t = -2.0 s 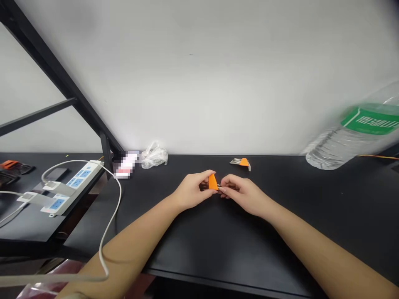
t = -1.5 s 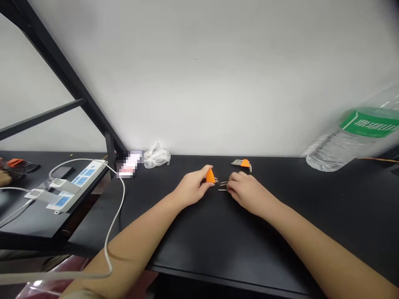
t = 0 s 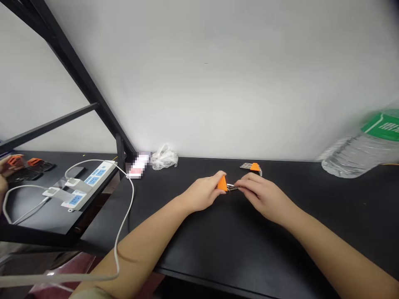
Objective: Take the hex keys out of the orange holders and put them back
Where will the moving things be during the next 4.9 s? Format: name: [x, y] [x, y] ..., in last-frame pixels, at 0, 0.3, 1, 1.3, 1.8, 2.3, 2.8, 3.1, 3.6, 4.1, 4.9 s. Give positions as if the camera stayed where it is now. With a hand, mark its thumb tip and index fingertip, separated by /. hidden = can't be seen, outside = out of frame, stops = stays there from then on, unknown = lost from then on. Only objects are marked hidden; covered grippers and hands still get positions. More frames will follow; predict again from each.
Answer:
orange hex key holder: [222, 184] [222, 185] [224, 190] [226, 191] [230, 190] [231, 193] [230, 190] [220, 180] [219, 179] [221, 182] [224, 186]
silver hex key: [231, 185] [231, 186] [232, 189] [233, 192] [238, 192] [238, 192] [237, 193] hidden hidden hidden hidden
left hand: [225, 192]/[228, 178] [224, 193]/[229, 181] [226, 197]/[230, 186] [229, 198]/[232, 189] [233, 197]/[238, 182] [233, 202]/[237, 189] [232, 198]/[236, 183] [223, 188]/[225, 175] [222, 188]/[222, 171] [225, 192]/[226, 175] [227, 195]/[229, 178]
right hand: [243, 189]/[234, 188] [244, 190]/[233, 189] [244, 191]/[233, 193] [237, 193]/[229, 191] [237, 185]/[235, 194] [237, 191]/[240, 204] [236, 187]/[238, 197] [246, 190]/[242, 190] [246, 189]/[243, 191] [249, 194]/[248, 197] [245, 187]/[237, 187]

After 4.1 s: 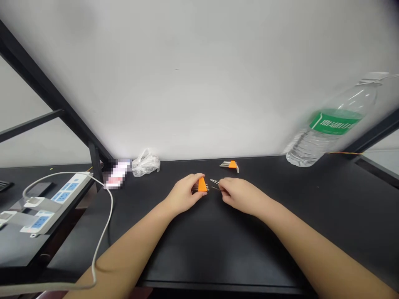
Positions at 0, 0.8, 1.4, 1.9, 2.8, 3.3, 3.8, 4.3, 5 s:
orange hex key holder: [202, 184] [204, 188] [207, 190] [205, 189] [206, 189] [205, 188] [206, 189] [206, 189] [208, 191]
left hand: [206, 193]/[206, 177] [208, 196]/[209, 179] [212, 200]/[213, 183] [209, 199]/[211, 180] [208, 198]/[211, 181] [208, 197]/[211, 180] [208, 197]/[211, 180] [209, 198]/[212, 181] [215, 201]/[216, 186]
right hand: [227, 193]/[227, 196] [223, 187]/[216, 187] [217, 190]/[214, 192] [223, 187]/[221, 187] [227, 185]/[226, 186] [228, 192]/[228, 193] [227, 190]/[226, 192] [223, 187]/[217, 189] [214, 188]/[216, 187]

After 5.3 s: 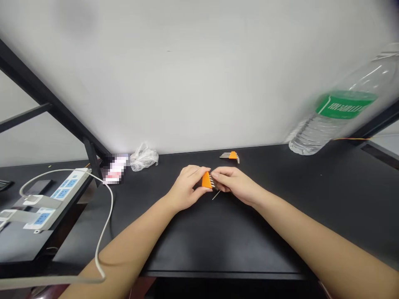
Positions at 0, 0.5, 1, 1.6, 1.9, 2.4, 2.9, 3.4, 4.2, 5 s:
orange hex key holder: [206, 180] [202, 176] [205, 180] [206, 181] [206, 182] [207, 183] [210, 186] [205, 178] [205, 180] [211, 187]
thin silver hex key: [216, 195] [214, 184] [213, 174] [213, 175] [213, 176] [213, 176] [215, 177] hidden hidden hidden
left hand: [212, 190]/[212, 172] [208, 185]/[206, 166] [210, 189]/[210, 171] [210, 190]/[211, 172] [211, 190]/[212, 172] [211, 191]/[212, 174] [214, 196]/[216, 177] [209, 187]/[209, 168] [210, 189]/[211, 169] [216, 198]/[219, 179]
right hand: [213, 174]/[216, 183] [227, 190]/[227, 193] [222, 176]/[218, 179] [222, 177]/[216, 179] [222, 178]/[216, 180] [221, 178]/[216, 180] [217, 179]/[218, 179] [226, 176]/[226, 178] [223, 177]/[220, 180] [214, 179]/[217, 179]

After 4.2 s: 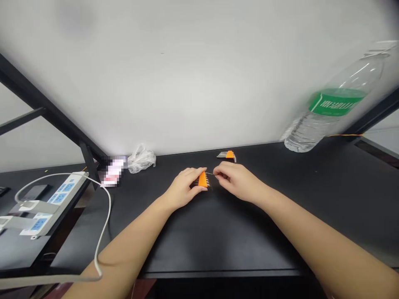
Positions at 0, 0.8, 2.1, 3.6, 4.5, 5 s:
orange hex key holder: [203, 180] [208, 187] [189, 171] stops
orange hex key holder: [230, 154] [230, 154] [211, 185] [212, 186] [210, 188] [207, 194]
bunch of silver hex keys: [222, 154] [222, 154] [203, 187] [218, 185] [217, 181] [229, 187]
left hand: [207, 189]/[208, 169] [213, 198]/[216, 179] [211, 199]/[210, 181] [217, 195]/[210, 187] [215, 198]/[202, 196] [211, 201]/[199, 199]
right hand: [221, 177]/[217, 180] [211, 179]/[214, 179] [211, 194]/[206, 179] [211, 174]/[207, 169] [211, 167]/[210, 169] [216, 171]/[215, 174]

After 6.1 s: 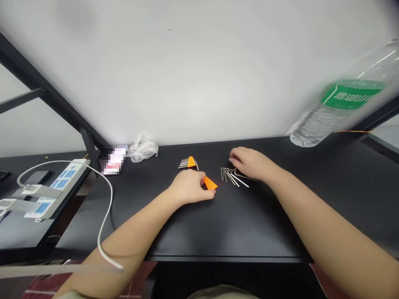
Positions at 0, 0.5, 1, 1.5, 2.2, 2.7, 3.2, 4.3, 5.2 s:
orange hex key holder: [210, 184] [211, 184] [210, 184] [210, 184] [205, 176] [202, 173] [202, 174] [206, 172] [204, 170]
bunch of silver hex keys: [233, 177] [231, 178] [230, 179] [221, 172] [218, 171] [219, 171] [217, 171] [221, 165] [221, 165]
left hand: [213, 192]/[202, 190] [213, 193]/[202, 189] [214, 193]/[202, 189] [214, 192]/[203, 188] [206, 184]/[198, 183] [203, 181]/[196, 180] [204, 182]/[196, 179] [208, 182]/[209, 167] [207, 179]/[206, 164]
right hand: [232, 162]/[233, 163] [238, 174]/[235, 174] [235, 174]/[220, 174] [232, 175]/[224, 170] [229, 175]/[231, 180] [230, 172]/[226, 174] [229, 172]/[221, 175] [226, 177]/[218, 174] [227, 172]/[221, 174]

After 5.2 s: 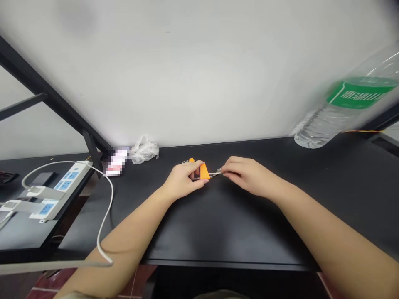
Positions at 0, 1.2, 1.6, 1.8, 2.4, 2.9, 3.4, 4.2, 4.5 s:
orange hex key holder: [204, 172] [208, 175] [207, 174] [207, 174] [210, 177] stops
silver hex key: hidden [223, 175] [218, 174] [216, 174] [214, 176] hidden hidden hidden hidden
left hand: [207, 182]/[207, 166] [209, 185]/[211, 169] [209, 184]/[210, 168] [209, 184]/[210, 168] stops
right hand: [228, 175]/[222, 177] [233, 177]/[233, 180] [230, 177]/[228, 179] [228, 176]/[226, 179] [225, 178]/[220, 177] [233, 174]/[234, 177] [230, 176]/[230, 179] [228, 172]/[223, 170] [231, 171]/[227, 173]

